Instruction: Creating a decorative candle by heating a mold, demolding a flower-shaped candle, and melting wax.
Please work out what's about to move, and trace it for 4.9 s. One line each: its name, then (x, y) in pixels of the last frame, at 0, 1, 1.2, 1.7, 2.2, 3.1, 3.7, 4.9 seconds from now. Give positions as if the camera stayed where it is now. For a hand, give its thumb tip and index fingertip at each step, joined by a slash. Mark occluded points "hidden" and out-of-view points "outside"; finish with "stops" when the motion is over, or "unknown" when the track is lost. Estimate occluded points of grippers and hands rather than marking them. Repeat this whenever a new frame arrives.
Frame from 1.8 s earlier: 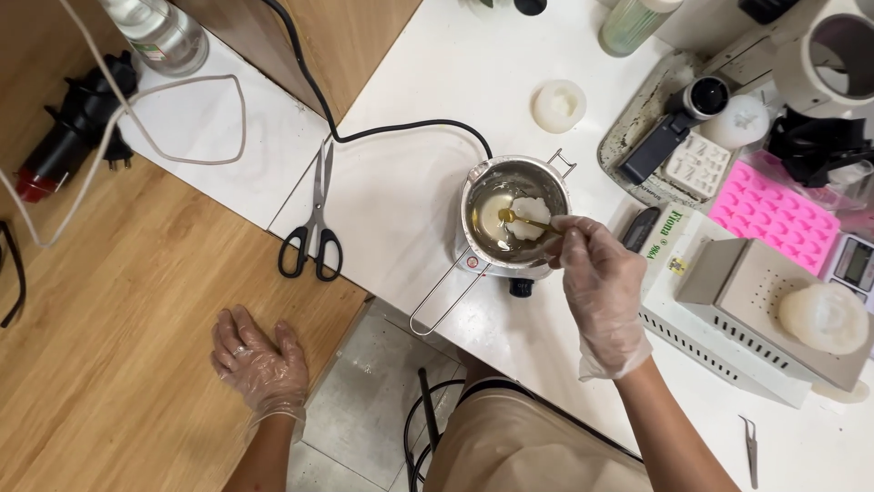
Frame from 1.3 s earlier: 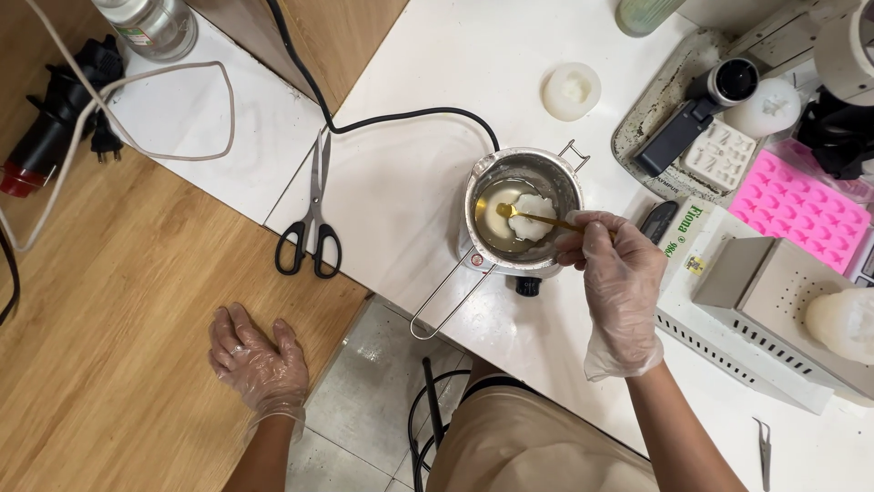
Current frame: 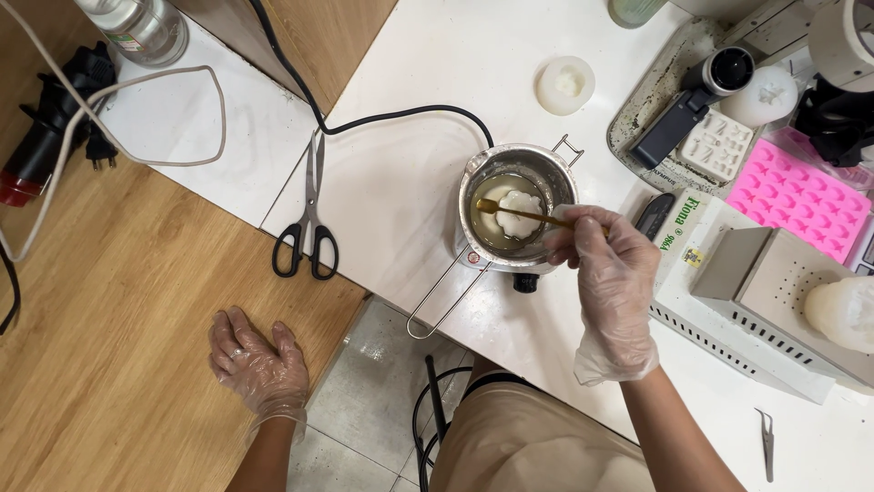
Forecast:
small gold spoon: (520, 213) (512, 221) (512, 222) (508, 219) (510, 218) (514, 219) (524, 215) (550, 199)
right hand: (582, 221)/(562, 217) (563, 225)/(544, 222) (563, 226)/(543, 223) (561, 226)/(539, 221) (564, 226)/(541, 219) (574, 227)/(551, 219) (585, 227)/(566, 215) (582, 212)/(572, 197)

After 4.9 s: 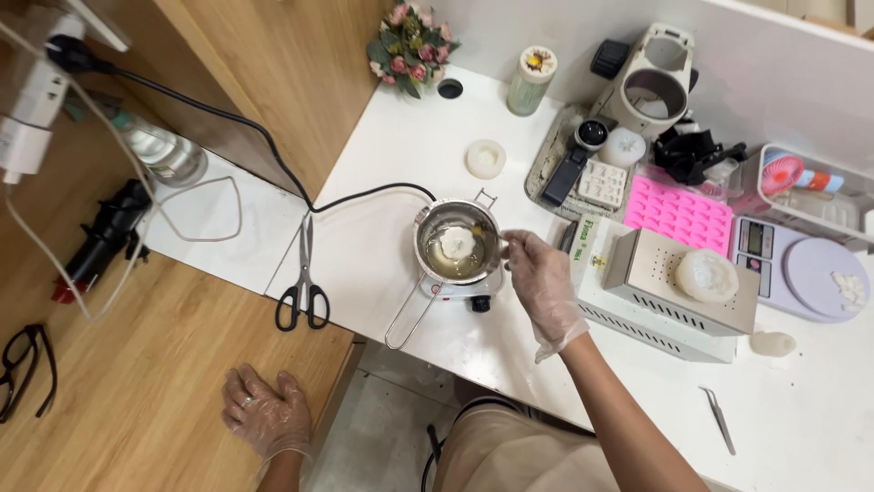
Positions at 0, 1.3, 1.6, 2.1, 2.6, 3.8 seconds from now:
small gold spoon: (489, 235) (486, 270) (478, 257) (480, 253) (477, 248) (478, 235)
right hand: (512, 241)/(505, 232) (513, 262)/(502, 253) (504, 268)/(496, 260) (501, 263)/(493, 255) (497, 258)/(492, 250) (490, 211)/(492, 219)

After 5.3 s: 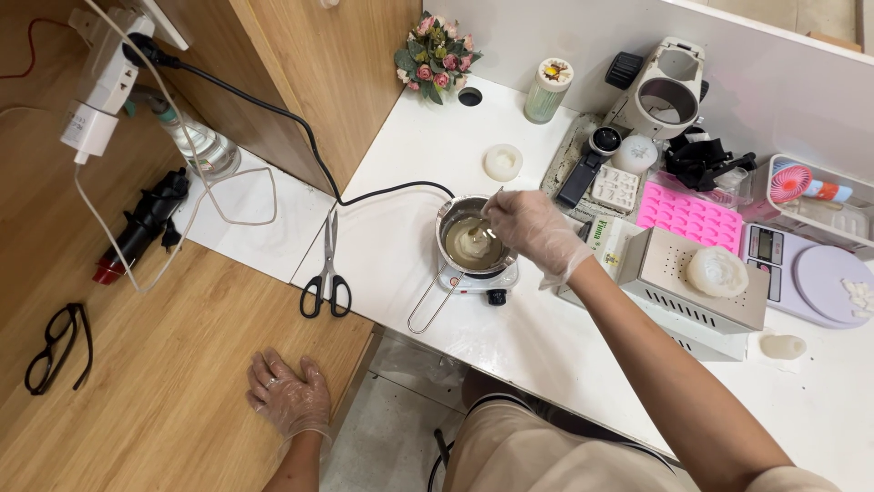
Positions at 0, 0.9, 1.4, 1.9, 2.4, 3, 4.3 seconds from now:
small gold spoon: (482, 225) (482, 232) (491, 238) (494, 242) (495, 233) (488, 246) (491, 240)
right hand: (493, 213)/(490, 216) (504, 230)/(496, 226) (516, 231)/(505, 228) (525, 231)/(514, 238) (534, 226)/(520, 232) (528, 237)/(514, 243) (521, 239)/(507, 241)

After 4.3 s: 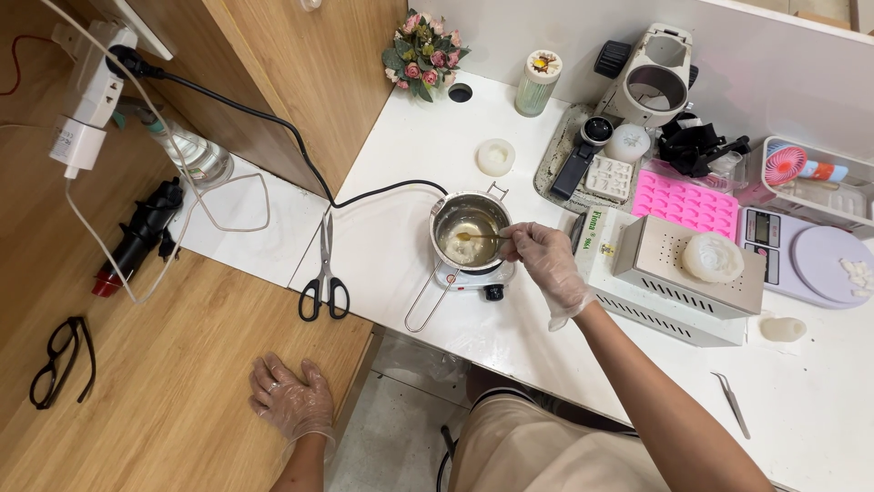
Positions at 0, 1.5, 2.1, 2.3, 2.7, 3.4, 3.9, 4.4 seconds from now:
right hand: (514, 233)/(500, 237) (525, 238)/(511, 242) (496, 246)/(486, 238) stops

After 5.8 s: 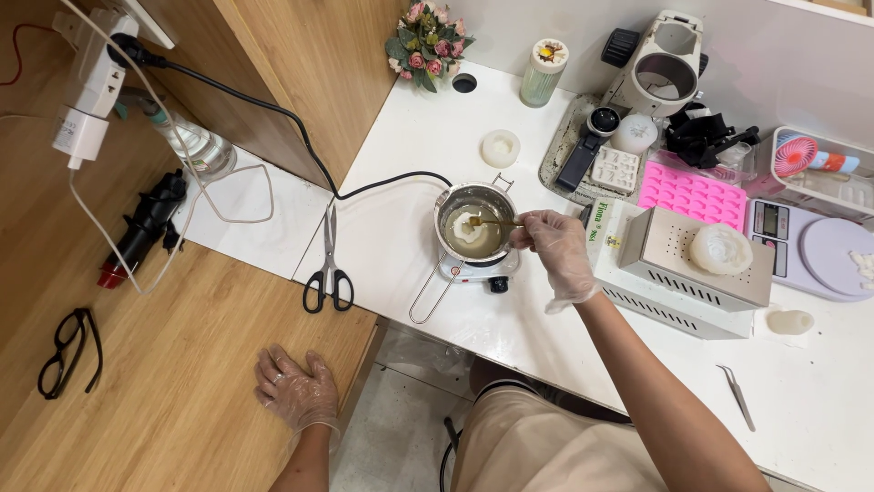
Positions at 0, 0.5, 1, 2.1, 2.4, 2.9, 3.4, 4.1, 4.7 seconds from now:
small gold spoon: (493, 223) (488, 227) (489, 225) (493, 228) (495, 229) (499, 225) (498, 221) (503, 220) (493, 246)
right hand: (529, 216)/(516, 220) (513, 218)/(503, 223) (516, 215)/(506, 221) (516, 219)/(505, 226) (520, 217)/(510, 224) (524, 214)/(513, 222) (523, 211)/(513, 220) (531, 218)/(520, 221) (521, 236)/(511, 242)

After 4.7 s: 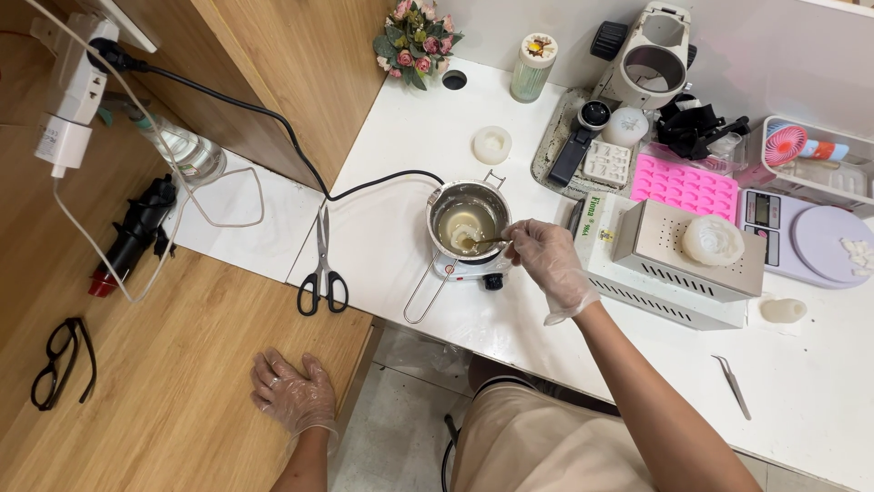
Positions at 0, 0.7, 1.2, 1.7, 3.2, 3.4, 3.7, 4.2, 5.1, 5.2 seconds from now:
small gold spoon: (486, 242) (481, 229) (482, 227) (494, 216) (484, 236) (484, 236) (484, 236) (484, 236) (476, 241) (487, 240)
right hand: (513, 232)/(504, 238) (529, 232)/(515, 234) (515, 223)/(504, 226) (523, 212)/(513, 216) unknown

